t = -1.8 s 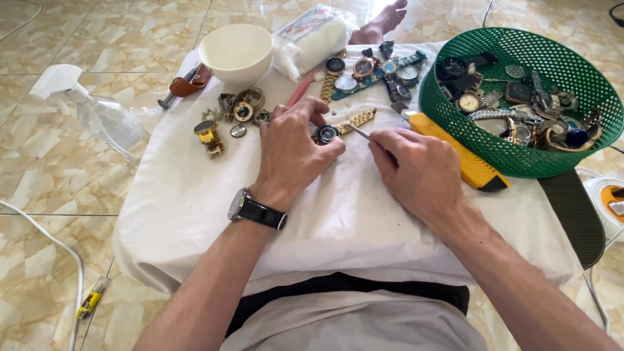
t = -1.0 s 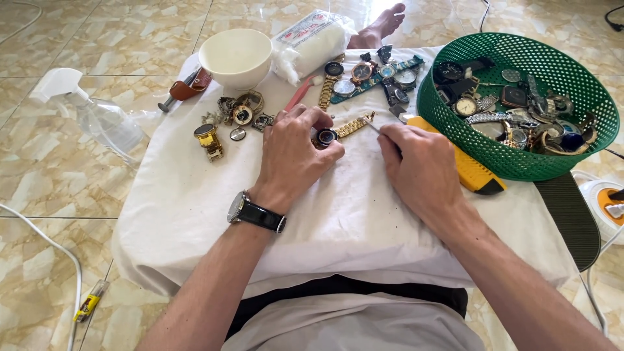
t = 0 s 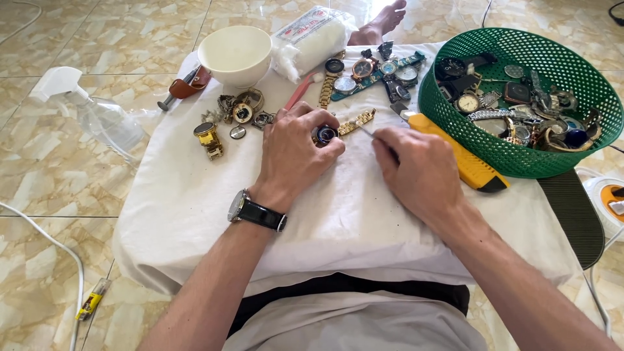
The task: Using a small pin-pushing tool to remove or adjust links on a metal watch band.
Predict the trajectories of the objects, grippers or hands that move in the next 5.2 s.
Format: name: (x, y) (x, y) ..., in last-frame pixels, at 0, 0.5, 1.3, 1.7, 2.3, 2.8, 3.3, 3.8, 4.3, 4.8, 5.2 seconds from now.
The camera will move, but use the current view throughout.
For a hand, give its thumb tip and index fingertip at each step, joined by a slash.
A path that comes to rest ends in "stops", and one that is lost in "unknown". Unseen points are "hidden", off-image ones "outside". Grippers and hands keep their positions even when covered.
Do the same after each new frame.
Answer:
metal tweezers tool: (375, 138) (369, 138) (379, 136) (385, 134) (377, 137) (380, 138) (385, 140) (382, 137) (385, 134) (384, 136) (364, 144)
right hand: (378, 140)/(373, 135) (373, 143)/(369, 140) (383, 142)/(381, 139) (386, 139)/(384, 135) (380, 140)/(378, 138) (382, 141)/(379, 137) (381, 143)/(381, 139) (382, 141)/(380, 139) (388, 139)/(385, 137) (386, 140)/(384, 139) (369, 149)/(366, 152)

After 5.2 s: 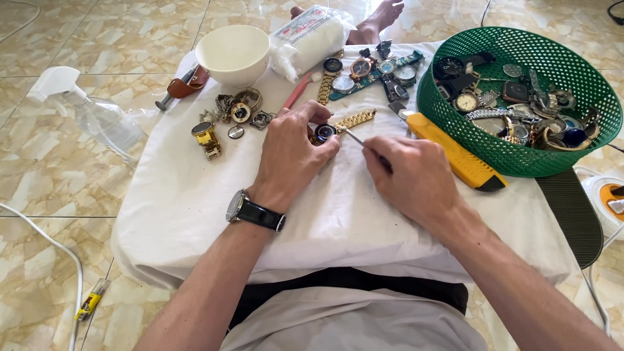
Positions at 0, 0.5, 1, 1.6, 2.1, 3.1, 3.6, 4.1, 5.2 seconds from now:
gold link-band watch with dark dial: (325, 133) (327, 133) (326, 132) (326, 133) (325, 127) (325, 125) (317, 123) (316, 126) (323, 134)
metal tweezers tool: (363, 144) (383, 135) (384, 133) (383, 134) (380, 135) (374, 133) (369, 144) (369, 143) (357, 143)
left hand: (336, 140)/(330, 119) (338, 140)/(332, 122) (338, 140)/(332, 123) (337, 141)/(333, 123) (334, 132)/(326, 113) (332, 128)/(330, 117) (321, 130)/(319, 115) (323, 130)/(324, 119) (335, 138)/(334, 130)
right hand: (368, 149)/(365, 151) (385, 138)/(385, 136) (387, 139)/(385, 137) (385, 140)/(383, 138) (381, 137)/(378, 135) (377, 136)/(373, 132) (371, 143)/(369, 140) (373, 145)/(370, 142) (366, 145)/(362, 138)

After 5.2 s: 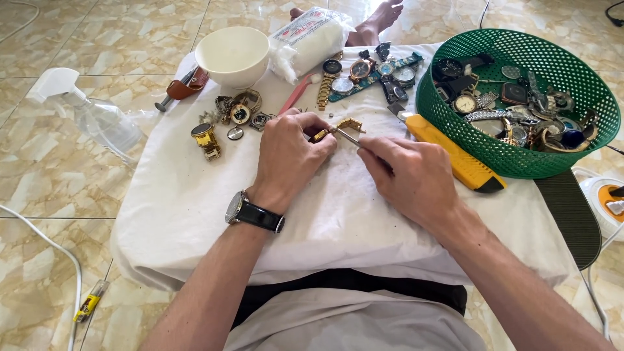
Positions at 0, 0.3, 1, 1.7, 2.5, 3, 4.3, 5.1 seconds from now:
gold link-band watch with dark dial: (322, 135) (321, 134) (321, 134) (322, 133) (324, 134) (337, 123) (331, 127) (329, 128)
metal tweezers tool: (356, 143) (357, 142) (354, 144) (375, 138) (383, 133) (386, 127) (378, 129) (361, 141)
left hand: (333, 138)/(332, 131) (333, 138)/(332, 131) (333, 139)/(332, 132) (334, 139)/(333, 131) (336, 137)/(336, 128) (336, 129)/(341, 123) (345, 144)/(331, 120) (334, 144)/(341, 117)
right hand: (365, 146)/(360, 138) (367, 144)/(361, 137) (363, 150)/(358, 142) (378, 139)/(374, 133) (386, 137)/(384, 130) (389, 134)/(387, 125) (378, 133)/(378, 127) (366, 144)/(364, 143)

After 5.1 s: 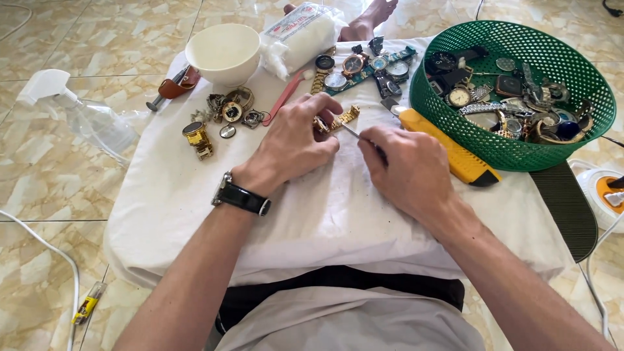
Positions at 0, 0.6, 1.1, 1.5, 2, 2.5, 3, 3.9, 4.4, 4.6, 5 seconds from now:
gold link-band watch with dark dial: (327, 125) (323, 130) (309, 128) (309, 129) (316, 132) (313, 132) (313, 132) (313, 131) (323, 127) (339, 122) (270, 137)
metal tweezers tool: (360, 137) (382, 125) (373, 132) (375, 130) (372, 136) (382, 131) (380, 138) (381, 127) stops
left hand: (332, 141)/(339, 114) (337, 139)/(326, 125) (319, 123)/(312, 116) (315, 130)/(316, 116) (321, 140)/(327, 122) (319, 137)/(325, 126) (320, 133)/(321, 125) (324, 134)/(323, 126) (339, 126)/(330, 112) (351, 125)/(343, 111) (347, 120)/(343, 116)
right hand: (365, 140)/(362, 140) (385, 131)/(386, 124) (378, 135)/(377, 134) (377, 136)/(378, 132) (371, 137)/(371, 135) (386, 135)/(386, 129) (386, 140)/(384, 139) (383, 131)/(383, 128) (382, 133)/(384, 130) stops

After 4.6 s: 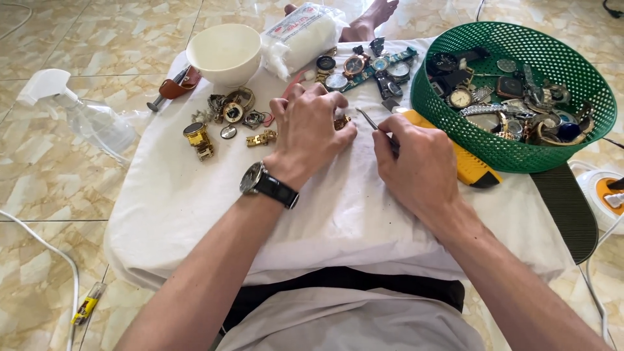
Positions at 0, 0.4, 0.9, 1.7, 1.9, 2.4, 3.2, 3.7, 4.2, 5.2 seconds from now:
gold link-band watch with dark dial: (338, 124) (270, 139) (255, 140) (253, 140) (254, 140) (254, 139) (317, 127) (304, 138) (303, 141) (329, 114)
left hand: (350, 127)/(343, 113) (346, 122)/(342, 118) (327, 124)/(339, 123) (341, 109)/(347, 106) (350, 108)/(357, 103) (349, 114)/(362, 100) (334, 100)/(351, 101) (335, 120)/(348, 109) (336, 112)/(344, 99) (335, 119)/(335, 94)

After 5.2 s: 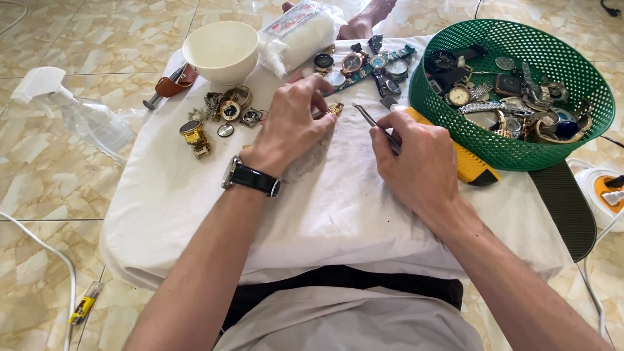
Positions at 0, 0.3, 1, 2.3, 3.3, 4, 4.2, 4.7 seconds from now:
gold link-band watch with dark dial: (328, 113) (331, 115) (308, 126) (313, 129) stops
metal tweezers tool: (375, 125) (370, 128) (365, 131) (364, 138) (377, 149) (349, 142) stops
left hand: (333, 117)/(333, 93) (340, 121)/(343, 86) (321, 132)/(325, 102) (330, 130)/(320, 124) stops
right hand: (377, 131)/(379, 124) (372, 136)/(375, 128) (370, 136)/(371, 134) (371, 144)/(371, 145) (369, 144)/(369, 145) (357, 147)/(357, 147) stops

